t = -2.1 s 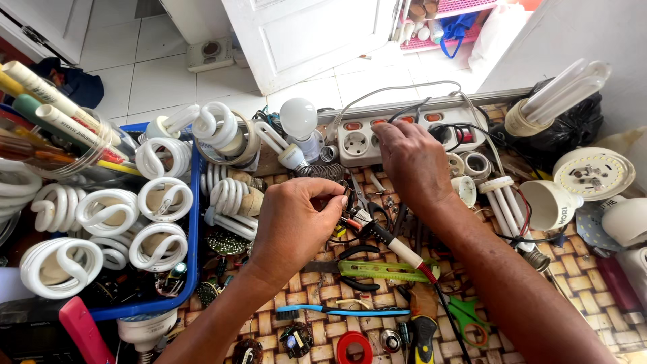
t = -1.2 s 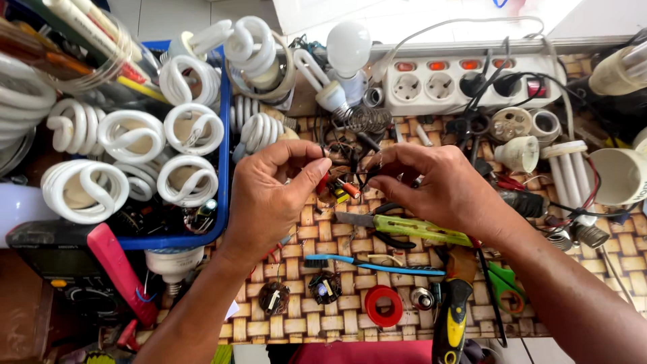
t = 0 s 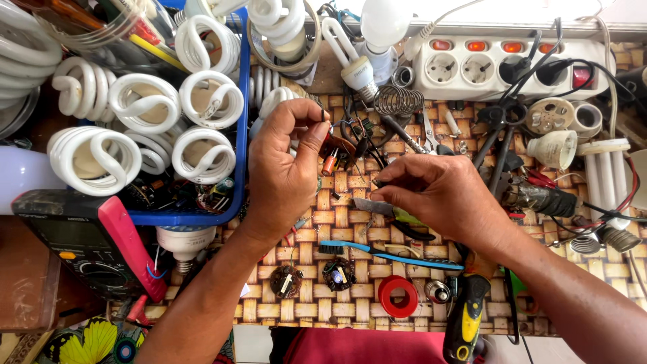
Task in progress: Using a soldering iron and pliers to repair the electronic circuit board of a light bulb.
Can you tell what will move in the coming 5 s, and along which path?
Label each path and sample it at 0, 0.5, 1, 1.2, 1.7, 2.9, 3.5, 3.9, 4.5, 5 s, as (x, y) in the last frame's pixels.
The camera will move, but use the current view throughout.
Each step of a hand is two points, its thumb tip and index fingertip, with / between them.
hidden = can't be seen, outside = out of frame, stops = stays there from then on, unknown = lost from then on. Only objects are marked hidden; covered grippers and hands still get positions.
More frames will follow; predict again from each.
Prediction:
round green circuit board: (339, 149) (347, 151) (339, 172) (351, 153) (364, 143) (345, 156) (323, 136) (339, 141) (360, 148) (369, 156)
red alligator clip lead: hidden hidden hidden (347, 123) (364, 113) (364, 141) (355, 131) (357, 199) stops
black alligator clip lead: (380, 185) (359, 231) stops
left hand: (322, 124)/(322, 121) (331, 129)/(331, 127) (337, 132)/(339, 124) (329, 128)/(350, 110) (341, 140)/(360, 102) (335, 127)/(368, 126) (302, 111)/(330, 100) (310, 118)/(338, 108) (333, 135)/(358, 125) (377, 182)/(376, 147)
right hand: (375, 196)/(377, 186) (397, 162)/(393, 148) (377, 165)/(363, 153) (384, 157)/(381, 143) (391, 157)/(393, 143) (375, 151)/(373, 141) (378, 164)/(372, 154) (372, 166)/(380, 156) (388, 161)/(388, 163) (407, 167)/(400, 152)

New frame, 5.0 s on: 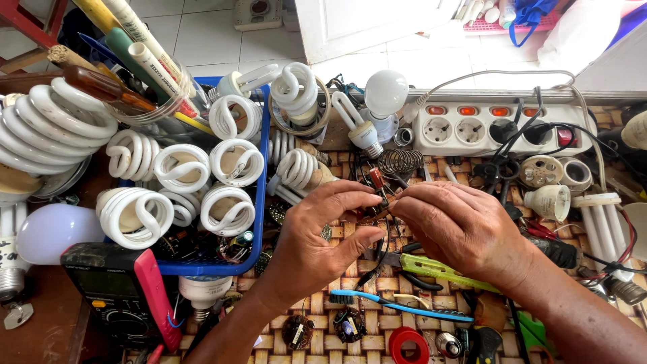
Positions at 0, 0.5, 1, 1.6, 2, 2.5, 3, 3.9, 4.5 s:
round green circuit board: (372, 208) (375, 207) (377, 207) (342, 196) (338, 193) (347, 189) (342, 196) (346, 199) (352, 205)
soldering iron: (400, 183) (400, 183) (431, 211) (446, 226) (478, 222) (453, 206) (458, 213) (455, 214) (452, 217)
left hand: (379, 231)/(377, 201) (379, 228)/(379, 199) (366, 216)/(373, 196) (317, 199)/(325, 186) (315, 196)/(321, 185) (330, 186)/(336, 180) (324, 191)/(333, 187) (328, 195)/(337, 191) (337, 201)/(345, 194)
right hand: (406, 218)/(399, 204) (405, 221)/(395, 206) (437, 218)/(453, 211) (456, 245)/(470, 227) (488, 241)/(489, 226) (441, 222)/(466, 202) (448, 231)/(468, 210) (446, 233)/(464, 209) (441, 228)/(465, 210)

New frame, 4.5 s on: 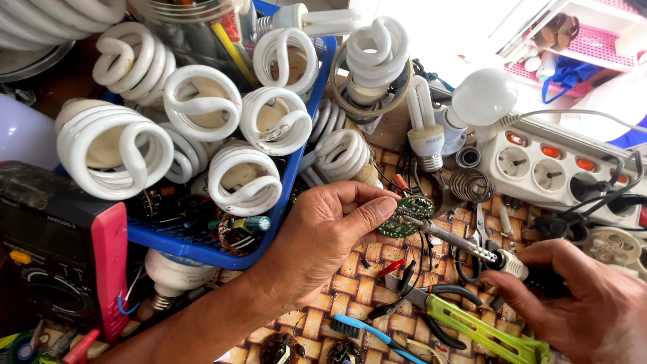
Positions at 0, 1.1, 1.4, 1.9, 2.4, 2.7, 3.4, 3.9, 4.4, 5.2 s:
round green circuit board: (405, 216) (409, 224) (411, 226) (414, 222) (407, 227) stops
soldering iron: (508, 265) (516, 267) (519, 268) (524, 266) (522, 270) (524, 272) (514, 271) (509, 271) stops
left hand: (390, 206)/(396, 200) (393, 216)/(394, 209) (393, 216)/(391, 212) (389, 209)/(403, 206) (389, 211)/(400, 207) (389, 211)/(400, 209) (388, 214)/(397, 212) (388, 213)/(399, 208) (386, 209)/(396, 208) (389, 214)/(396, 213)
right hand: (488, 273)/(524, 261) (497, 286)/(528, 267) (498, 289)/(530, 268) (501, 284)/(530, 266) (499, 285)/(534, 268) (499, 293)/(531, 270) (494, 290)/(524, 268) (488, 287)/(520, 271) (485, 290)/(519, 276) (486, 294)/(518, 273)

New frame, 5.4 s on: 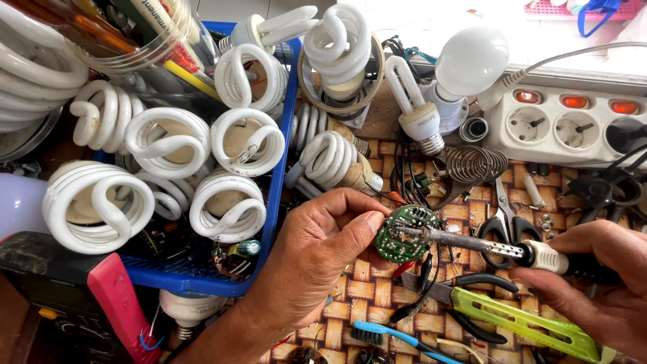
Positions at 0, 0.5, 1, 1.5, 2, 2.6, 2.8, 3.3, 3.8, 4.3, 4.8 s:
round green circuit board: (406, 234) (408, 232) (408, 233) (408, 240) (431, 269) (463, 255) (464, 254) (461, 256) (454, 257) (412, 232) (376, 209)
soldering iron: (543, 257) (545, 257) (542, 257) (561, 255) (493, 251) (536, 241) (538, 240) (535, 243) (528, 246) (547, 238) (526, 246)
left hand: (378, 220)/(385, 219) (381, 221)/(389, 217) (380, 222)/(389, 216) (378, 220)/(383, 218) (410, 245)/(410, 248) (390, 248)/(387, 251) (393, 245)/(395, 241) (369, 249)/(375, 254) (472, 327)/(440, 233) (427, 256)/(406, 206) (403, 225)/(367, 191)
right hand: (520, 283)/(555, 256) (521, 283)/(555, 255) (519, 282)/(555, 255) (533, 283)/(557, 251) (457, 273)/(474, 270) (498, 263)/(507, 260) (497, 261)/(507, 256) (493, 265)/(503, 260) (486, 270)/(496, 262) (526, 262)/(506, 229) (497, 250)/(519, 221)

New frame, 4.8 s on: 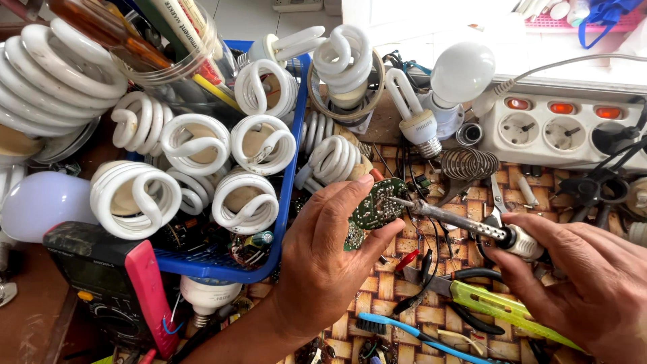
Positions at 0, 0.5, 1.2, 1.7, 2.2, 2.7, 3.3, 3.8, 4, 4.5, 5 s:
left hand: (403, 219)/(369, 186) (405, 221)/(368, 186) (401, 221)/(371, 181) (385, 216)/(376, 175) (382, 215)/(377, 176) (384, 214)/(379, 173) (386, 219)/(377, 176) (389, 219)/(378, 179) (389, 219)/(378, 179) (380, 218)/(382, 175) (381, 218)/(380, 174)
right hand: (493, 244)/(512, 217) (492, 241)/(506, 215) (492, 243)/(508, 217) (496, 240)/(511, 218) (498, 240)/(513, 218) (501, 241)/(514, 216) (506, 242)/(517, 215) (506, 239)/(519, 217) (504, 237)/(520, 216) (505, 237)/(522, 214) (506, 236)/(527, 213)

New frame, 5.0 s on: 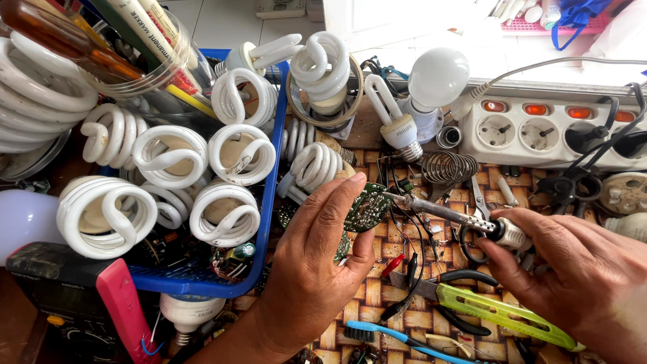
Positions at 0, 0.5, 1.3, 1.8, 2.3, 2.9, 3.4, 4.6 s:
soldering iron: (506, 233) (512, 234) (512, 234) (509, 235) (507, 235) (507, 236) (506, 234) (517, 240)
right hand: (486, 236)/(505, 212) (489, 240)/(508, 218) (490, 237)/(512, 217) (491, 236)/(512, 214) (487, 234)/(501, 214) (488, 237)/(505, 216) (486, 235)/(503, 214) (491, 248)/(520, 223)

